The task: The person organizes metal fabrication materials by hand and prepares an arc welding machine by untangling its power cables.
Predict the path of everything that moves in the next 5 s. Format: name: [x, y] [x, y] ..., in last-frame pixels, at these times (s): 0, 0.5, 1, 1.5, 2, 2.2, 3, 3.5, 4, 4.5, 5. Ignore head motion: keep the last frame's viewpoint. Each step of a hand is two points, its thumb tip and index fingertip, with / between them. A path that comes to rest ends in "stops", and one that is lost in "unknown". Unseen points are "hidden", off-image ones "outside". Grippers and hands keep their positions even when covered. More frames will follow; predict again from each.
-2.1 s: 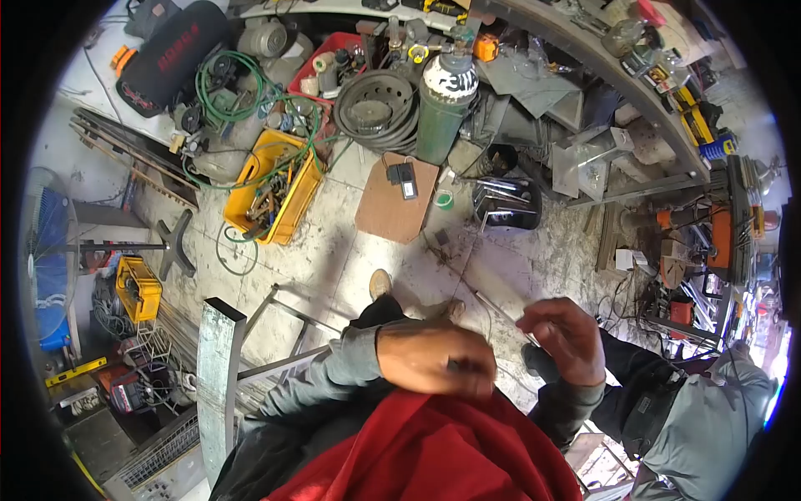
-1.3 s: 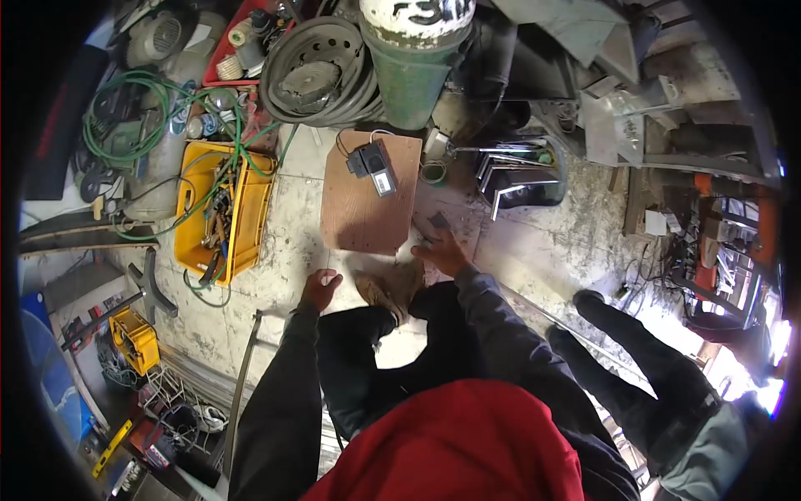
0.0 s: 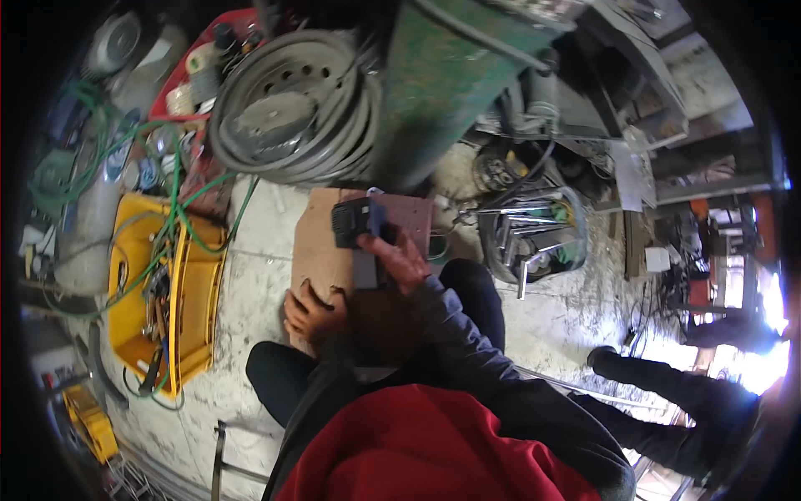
small stool with wooden seat and white metal frame: [344, 276] [364, 281] [367, 284] [357, 305] [357, 317] [352, 313] [342, 297] [345, 299] [345, 298] [348, 302] [348, 304]
black battery charger with battery and cord: [358, 233] [408, 224] [422, 237] [413, 240] [443, 228] [492, 226] [568, 272] [545, 222] [537, 220] [533, 213] [523, 231]
left hand: [332, 291]/[305, 284] [335, 292]/[307, 284] [320, 273]/[289, 285] [303, 306]/[300, 326] [292, 328]/[297, 350] [288, 325]/[292, 345] [285, 317]/[283, 333] [288, 313]/[282, 331] [288, 312]/[277, 328] [285, 313]/[281, 328] [278, 295]/[272, 305]
right hand: [365, 244]/[371, 227] [428, 219]/[410, 219] [443, 239]/[424, 230] [435, 242]/[418, 238] [485, 226]/[449, 224] [539, 229]/[497, 227] [591, 270]/[574, 263] [564, 237]/[563, 208] [562, 236]/[556, 197] [563, 231]/[550, 195] [530, 240]/[525, 217]

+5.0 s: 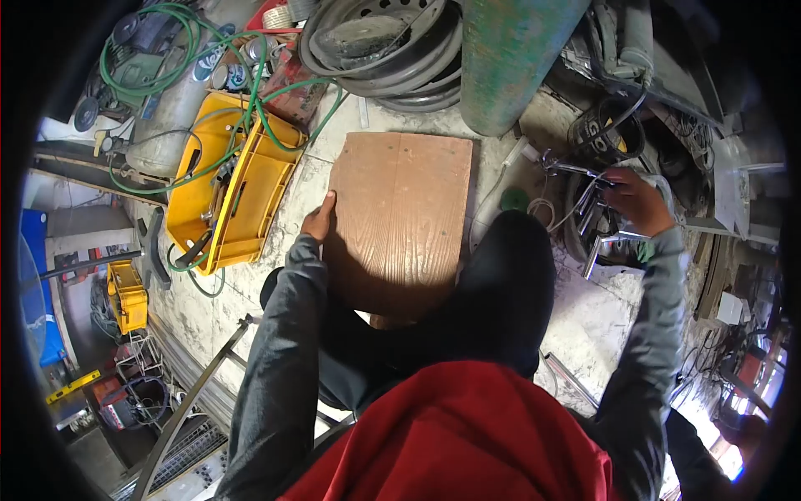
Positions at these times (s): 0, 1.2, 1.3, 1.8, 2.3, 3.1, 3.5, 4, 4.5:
small stool with wooden seat and white metal frame: [398, 220] [368, 203] [369, 209] [368, 218] [393, 209] [381, 214] [371, 223] [358, 211] [412, 201]
black battery charger with battery and cord: [606, 200] [630, 199] stops
left hand: [329, 192]/[326, 206] [289, 187]/[322, 197] [313, 198]/[322, 210] [340, 263]/[341, 240] [352, 234]/[343, 246] [355, 243]/[339, 264] [354, 282]/[356, 260] [312, 241]/[314, 214] [407, 295]/[402, 281]
right hand: [608, 200]/[608, 174] [476, 227]/[458, 229] [472, 223]/[449, 228] [506, 248]/[483, 237] [485, 247]/[466, 242] [488, 253]/[467, 257] [490, 256]/[470, 252] [459, 259]/[454, 259] [527, 257]/[530, 252]

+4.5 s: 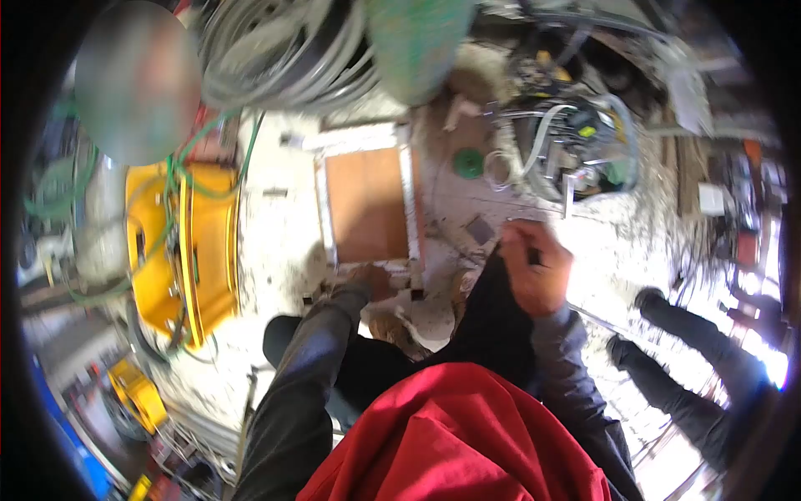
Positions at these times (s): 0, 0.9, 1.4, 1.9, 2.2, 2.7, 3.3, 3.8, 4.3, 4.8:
small stool with wooden seat and white metal frame: [367, 207] outside hidden hidden hidden hidden hidden hidden hidden hidden
left hand: [394, 295]/[385, 282] [427, 419]/[407, 408] [620, 500]/outside [696, 459]/[708, 459] [725, 434]/[730, 428] [748, 391]/[749, 377] [745, 396]/[746, 384] [750, 387]/[750, 380] [758, 369]/[758, 363] [767, 350]/[767, 346]
right hand: [511, 237]/[513, 230] outside outside outside outside [620, 495]/[616, 493] [677, 469]/[673, 467] [710, 433]/[707, 431] [722, 409]/[720, 407] [738, 396]/[736, 394]

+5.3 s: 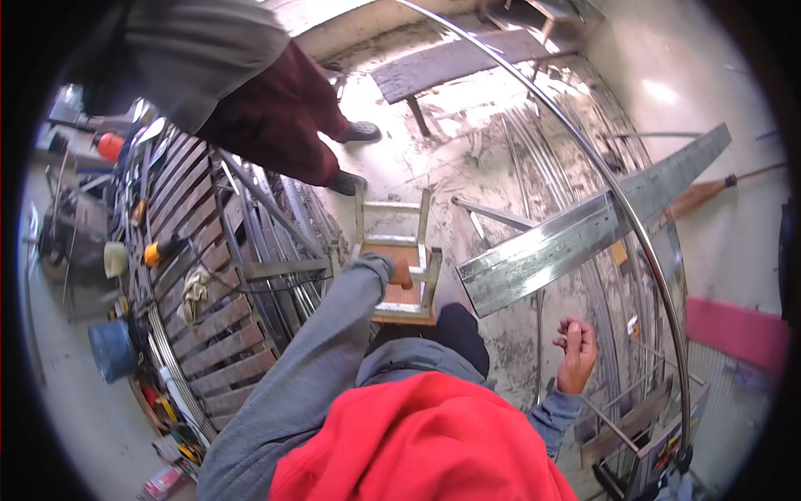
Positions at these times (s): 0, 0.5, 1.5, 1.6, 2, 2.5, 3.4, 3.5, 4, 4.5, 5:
small stool with wooden seat and white metal frame: [396, 263] [402, 179] [363, 47] [356, 34] [335, 24] [297, 10] [261, 9] [252, 2] outside outside [217, 20]
left hand: [408, 289]/[398, 279] [410, 184]/[398, 178] [370, 9]/[350, 11] outside/[342, 1] outside outside outside outside outside outside [209, 2]/[211, 6]
right hand: [576, 326]/[568, 322] [577, 218]/[574, 215] [471, 129]/[468, 138] [469, 112]/[466, 122] [431, 51]/[432, 60] outside outside outside outside outside outside

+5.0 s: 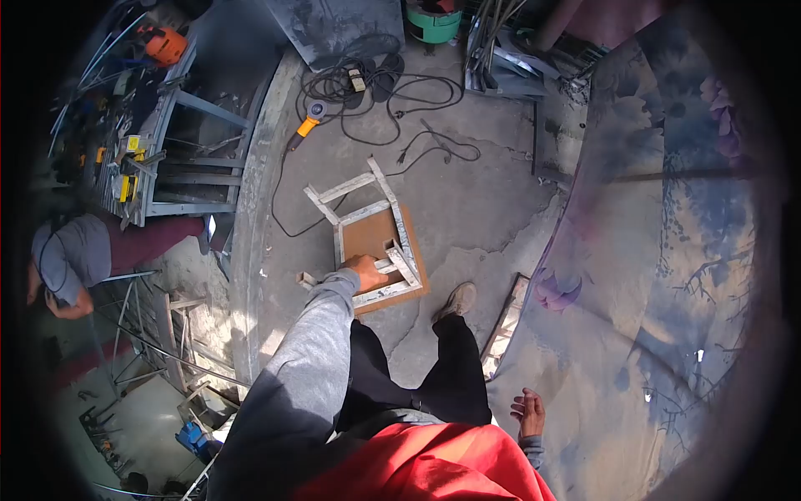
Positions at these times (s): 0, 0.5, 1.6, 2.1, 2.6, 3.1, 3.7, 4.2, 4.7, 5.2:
small stool with wooden seat and white metal frame: [374, 244] [450, 212] [417, 216] stops
left hand: [385, 279]/[373, 270] [463, 249]/[458, 243] [241, 348]/[242, 348] [349, 401]/[345, 396] [309, 406]/[311, 400] [288, 414]/[299, 414] [230, 349]/[240, 351] [234, 361]/[243, 361] [224, 414]/[227, 415] [196, 389]/[203, 391]
right hand: [528, 396]/[522, 393] [517, 419]/[513, 421] [409, 359]/[411, 355] [466, 318]/[466, 318] [430, 349]/[431, 349] [369, 340]/[371, 334] [375, 320]/[376, 318] [228, 185]/[233, 185] [200, 329]/[208, 327] [205, 338]/[212, 338]

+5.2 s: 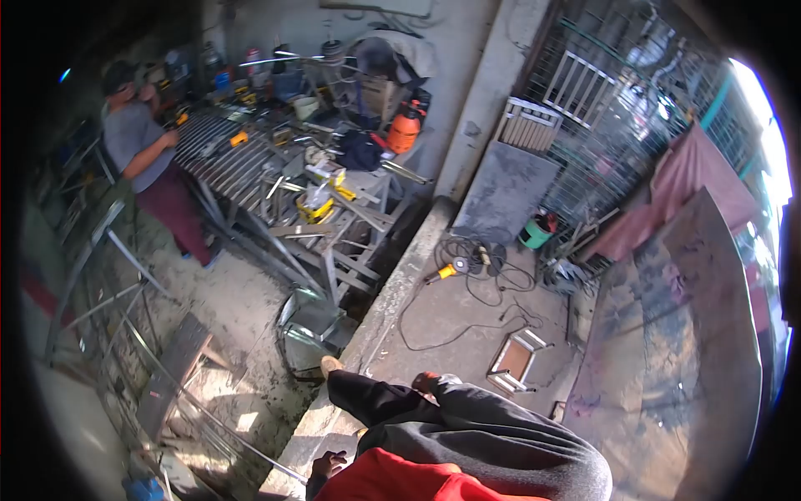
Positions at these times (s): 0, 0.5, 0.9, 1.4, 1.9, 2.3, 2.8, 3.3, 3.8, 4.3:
left hand: [329, 453]/[343, 458] [262, 417]/[276, 422] [233, 357]/[248, 367] [235, 430]/[250, 438] [267, 457]/[268, 452] [247, 450]/[250, 445] [250, 435]/[257, 437] [213, 362]/[223, 381] [239, 285]/[243, 301] [213, 370]/[220, 378]
right hand: [412, 392]/[415, 394] [382, 364]/[382, 366] [343, 296]/[346, 302] [362, 361]/[361, 362] [274, 338]/[277, 339] [303, 353]/[304, 353] [324, 355]/[326, 352] [373, 415]/[371, 413] [374, 398]/[376, 403] [330, 398]/[333, 399]

